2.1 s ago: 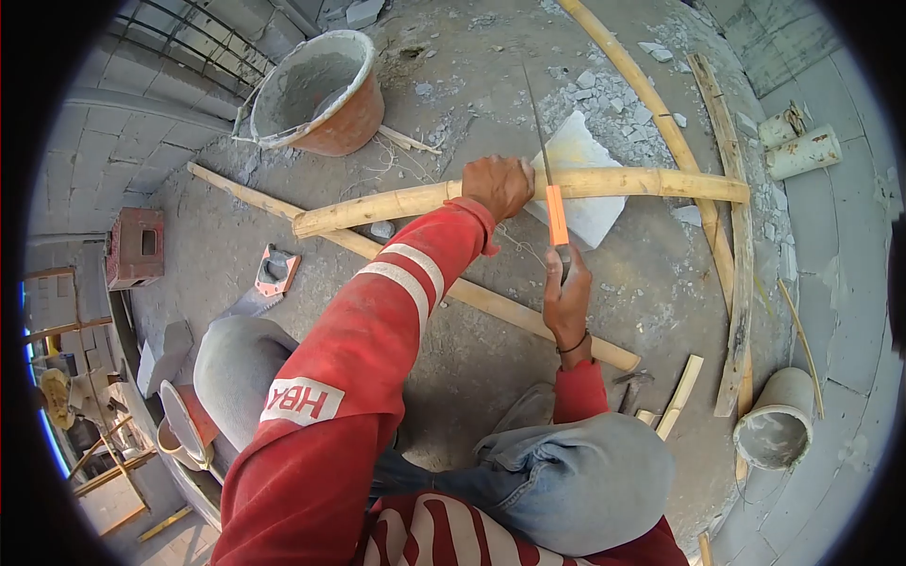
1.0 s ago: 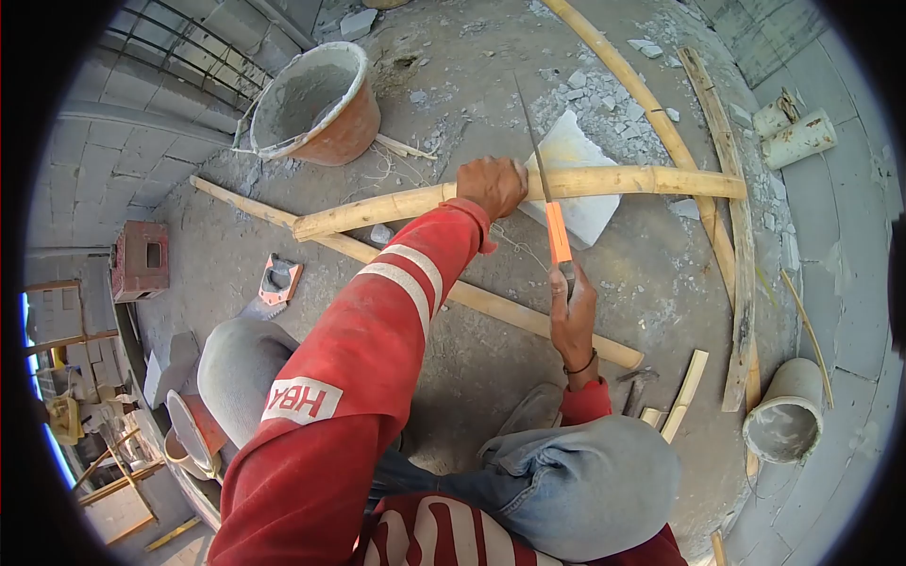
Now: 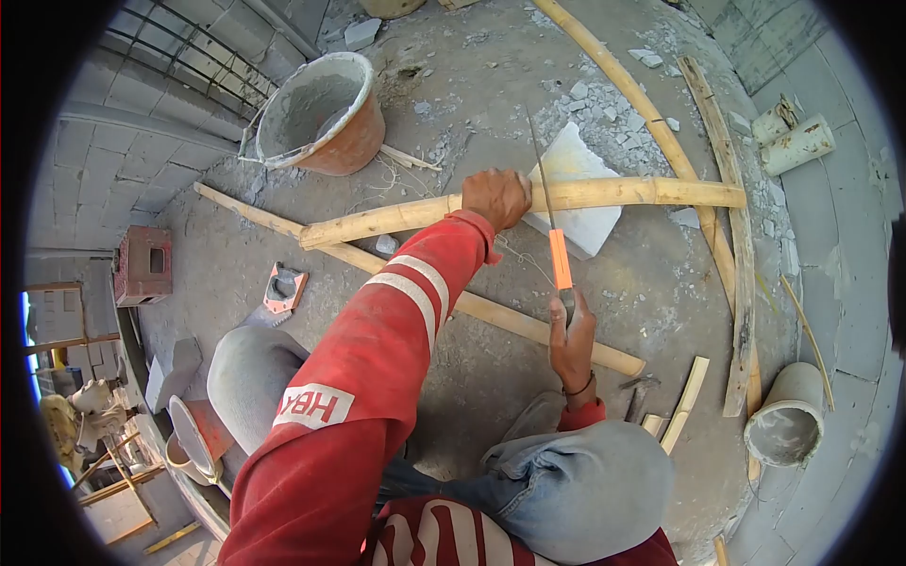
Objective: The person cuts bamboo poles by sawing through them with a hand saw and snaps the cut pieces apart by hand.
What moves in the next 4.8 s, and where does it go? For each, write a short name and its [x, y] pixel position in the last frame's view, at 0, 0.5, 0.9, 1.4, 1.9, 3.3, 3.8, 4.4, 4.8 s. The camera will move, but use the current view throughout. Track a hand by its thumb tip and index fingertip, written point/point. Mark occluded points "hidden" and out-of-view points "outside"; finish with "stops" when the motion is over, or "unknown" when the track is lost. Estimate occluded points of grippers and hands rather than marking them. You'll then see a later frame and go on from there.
hand saw with orange handle: [553, 232] [556, 239] [551, 213] [551, 214] [552, 218] [678, 378] [713, 484] stops
split bamboo strip: [531, 197] [530, 198] [530, 196] [530, 196] [530, 197] [587, 184] [644, 348] [641, 378] [631, 392]
left hand: [522, 173]/[506, 185] [523, 174]/[507, 187] [522, 175]/[506, 187] [523, 174]/[506, 189] [522, 174]/[508, 189] [609, 205]/[570, 171] [645, 370]/[673, 340] [533, 299]/[576, 250] [509, 302]/[536, 261]
right hand: [554, 302]/[555, 302] [553, 309]/[556, 309] [555, 285]/[555, 285] [552, 286]/[554, 285] [552, 288]/[555, 285] [609, 412]/[627, 398] [765, 480]/[800, 444] [725, 533]/[750, 515] [715, 536]/[747, 520]

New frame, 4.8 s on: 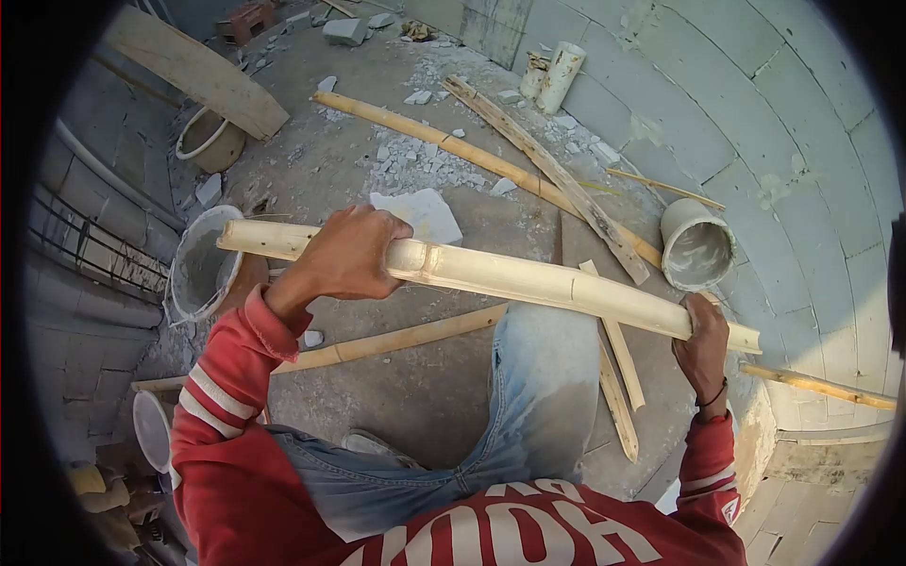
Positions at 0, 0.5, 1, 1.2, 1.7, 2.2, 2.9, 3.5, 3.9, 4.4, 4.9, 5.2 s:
hand saw with orange handle: [561, 246] [561, 246] [561, 246] [561, 246] [561, 246] [561, 246] [561, 246] [561, 246] [561, 246] [561, 246] [549, 265] [534, 258]
split bamboo strip: [495, 275] [494, 236] [526, 163] [489, 285] [494, 226] [510, 299] [552, 109] [447, 166] [571, 261] [610, 301] stops
short split bamboo piece: hidden hidden hidden hidden hidden hidden [628, 140] [610, 257] [592, 250] [628, 322] stops
long bamboo pole with grey stains: [354, 348] [354, 348] [354, 348] [354, 348] [354, 348] [354, 348] [354, 348] [354, 348] [354, 348] [386, 328] [354, 258] [344, 264]
left hand: [391, 266]/[393, 241] [388, 235]/[394, 206] [380, 165]/[385, 142] [389, 236]/[394, 211] [396, 218]/[394, 181] [413, 320]/[417, 303] [509, 157]/[507, 142] [472, 161]/[456, 155] [512, 295]/[506, 263] [448, 316]/[449, 300] [425, 241]/[415, 206] [362, 266]/[346, 241]
right hand: [684, 328]/[689, 296] [681, 317]/[685, 296] [741, 279]/[754, 275] [708, 284]/[719, 282] [650, 284]/[656, 253] [658, 347]/[662, 327] [605, 187]/[612, 203] [588, 253]/[597, 263] [581, 288]/[585, 271] [603, 335]/[609, 331] [539, 370]/[556, 351] [542, 359]/[557, 342]

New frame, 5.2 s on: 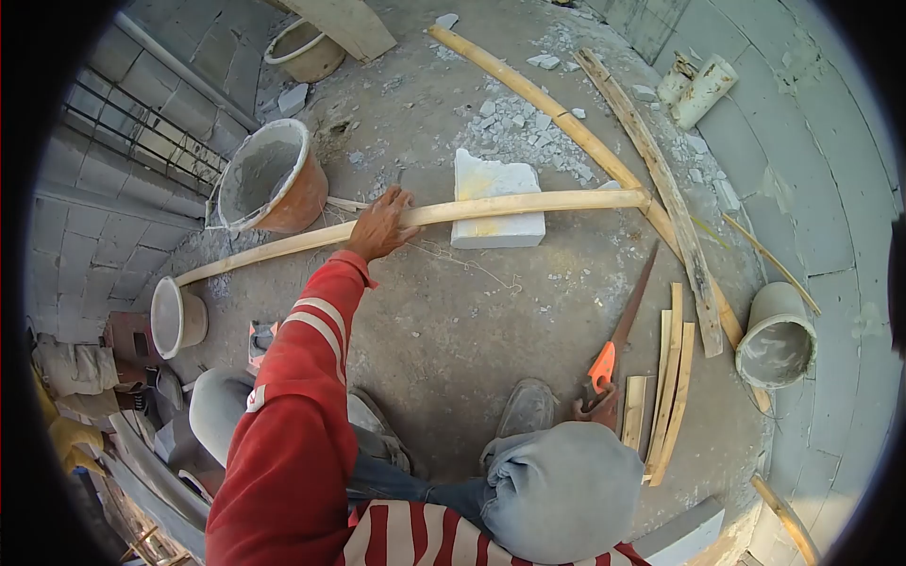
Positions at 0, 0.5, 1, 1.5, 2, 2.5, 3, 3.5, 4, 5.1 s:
hand saw with orange handle: [617, 337] [575, 300] [522, 243] [462, 238] [462, 232] [514, 239] [524, 231] [477, 237] [475, 226] [507, 183]
long bamboo pole with grey stains: [403, 218] [413, 223] [428, 214] [412, 218] [429, 214] [453, 206] [458, 204] [432, 209] [439, 207] [450, 202]
left hand: [422, 227]/[414, 194] [454, 210]/[435, 200] [473, 198]/[439, 206] [483, 193]/[448, 206] [460, 187]/[442, 192] [490, 180]/[455, 162] [502, 189]/[467, 160] [446, 179]/[423, 186] [466, 176]/[444, 168] [519, 174]/[494, 152]
right hand: [577, 397]/[600, 386] [576, 365]/[583, 365] [537, 317]/[551, 295] [530, 319]/[542, 298] [535, 316]/[545, 294] [531, 309]/[546, 286] [530, 315]/[543, 291] [536, 317]/[543, 306] [536, 313]/[540, 312] [548, 294]/[547, 301]

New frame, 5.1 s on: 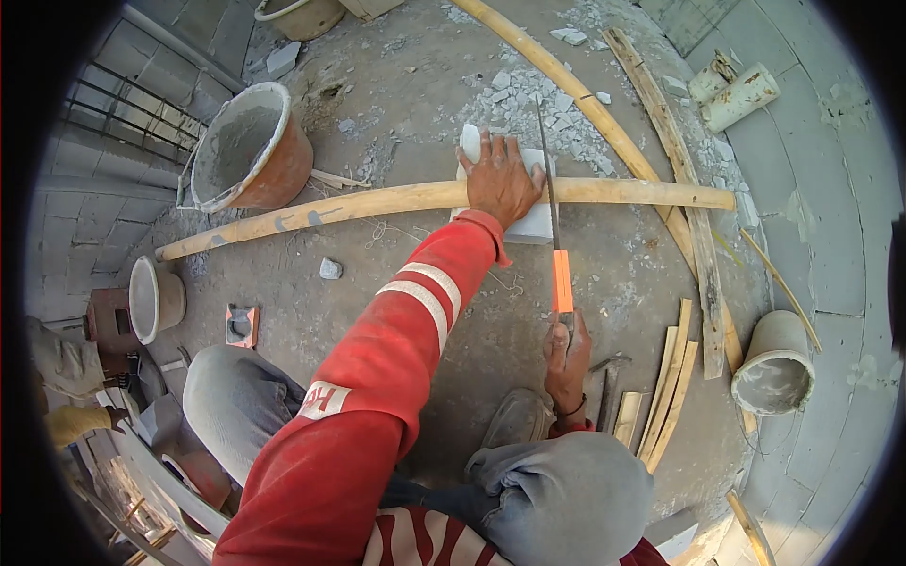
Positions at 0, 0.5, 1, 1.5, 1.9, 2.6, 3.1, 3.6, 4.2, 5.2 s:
hand saw with orange handle: [559, 249] [562, 227] [555, 196] [552, 191] [558, 206] [568, 307] [574, 326] [578, 328] [554, 235] [574, 297]
long bamboo pole with grey stains: [450, 194] [451, 194] [455, 193] [455, 193] [472, 192] [450, 193] [449, 193] [452, 194] [450, 194] [429, 202]
left hand: [534, 164]/[507, 134] [529, 163]/[506, 136] [525, 162]/[509, 141] [525, 164]/[507, 138] [526, 164]/[510, 137] [520, 163]/[505, 140] [521, 164]/[504, 140] [522, 165]/[505, 141] [522, 160]/[506, 136] [446, 160]/[427, 171]
right hand: [557, 314]/[553, 317] [569, 291]/[558, 294] [562, 262]/[551, 269] [557, 258]/[549, 263] [558, 279]/[555, 275] [566, 364]/[559, 369] [582, 372]/[562, 375] [577, 374]/[568, 379] [547, 314]/[545, 306] [579, 370]/[566, 365]

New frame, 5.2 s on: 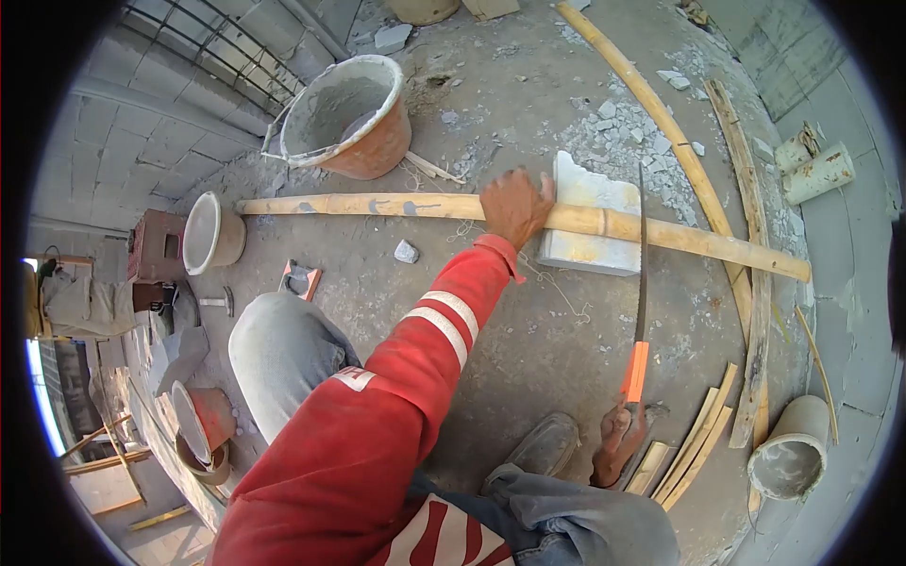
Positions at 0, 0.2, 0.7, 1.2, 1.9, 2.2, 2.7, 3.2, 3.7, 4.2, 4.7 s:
hand saw with orange handle: [640, 337] [652, 353] [649, 355] [659, 348] [675, 339] [678, 312] [679, 299] [676, 315] [680, 296] [679, 300] [677, 308]
long bamboo pole with grey stains: [524, 212] [506, 221] [551, 227] [531, 224] [579, 238] [576, 235] [575, 234] [586, 237] [608, 242] [588, 237] [575, 232]
left hand: [549, 175]/[528, 181] [563, 192]/[541, 190] [635, 214]/[627, 184] [646, 260]/[635, 221] [673, 234]/[656, 234] [670, 225]/[651, 228] [669, 224]/[649, 228] [669, 222]/[648, 228] [668, 221]/[646, 223] [668, 222]/[648, 229] [667, 222]/[649, 230]
right hand: [629, 407]/[614, 400] [641, 412]/[624, 403] [632, 427]/[621, 413] [650, 424]/[631, 412] [662, 395]/[650, 400] [651, 373]/[653, 379] [654, 364]/[655, 365] [650, 381]/[653, 380] [657, 357]/[669, 347] [652, 366]/[656, 367] [651, 372]/[653, 371]

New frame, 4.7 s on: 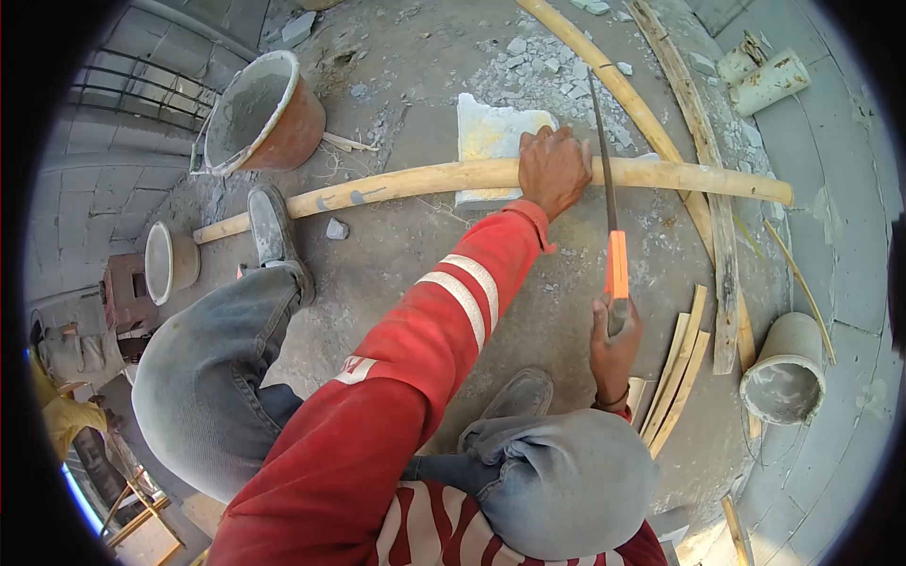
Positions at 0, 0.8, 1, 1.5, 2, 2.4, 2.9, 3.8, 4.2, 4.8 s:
hand saw with orange handle: [614, 232] [603, 139] [630, 279] [617, 263] [609, 191] [604, 171] [593, 147] [597, 283] [600, 210] [637, 350]
long bamboo pole with grey stains: [488, 173] [372, 187] [438, 180] [497, 174] [494, 163] [494, 166] [486, 156] [496, 156] [493, 155] [509, 162]
left hand: [587, 143]/[570, 155] [578, 151]/[571, 154] [579, 150]/[571, 157] [586, 144]/[572, 154] [579, 128]/[563, 139] [576, 126]/[560, 138] [571, 118]/[557, 131] [570, 119]/[554, 130] [574, 114]/[554, 127] [588, 174]/[574, 143]
right hand: [597, 305]/[601, 304] [595, 220]/[613, 206] [603, 328]/[611, 325] [599, 308]/[606, 302] [596, 272]/[603, 273] [593, 249]/[599, 250] [582, 227]/[588, 227] [583, 328]/[588, 321] [578, 287]/[587, 287] [653, 339]/[690, 313]

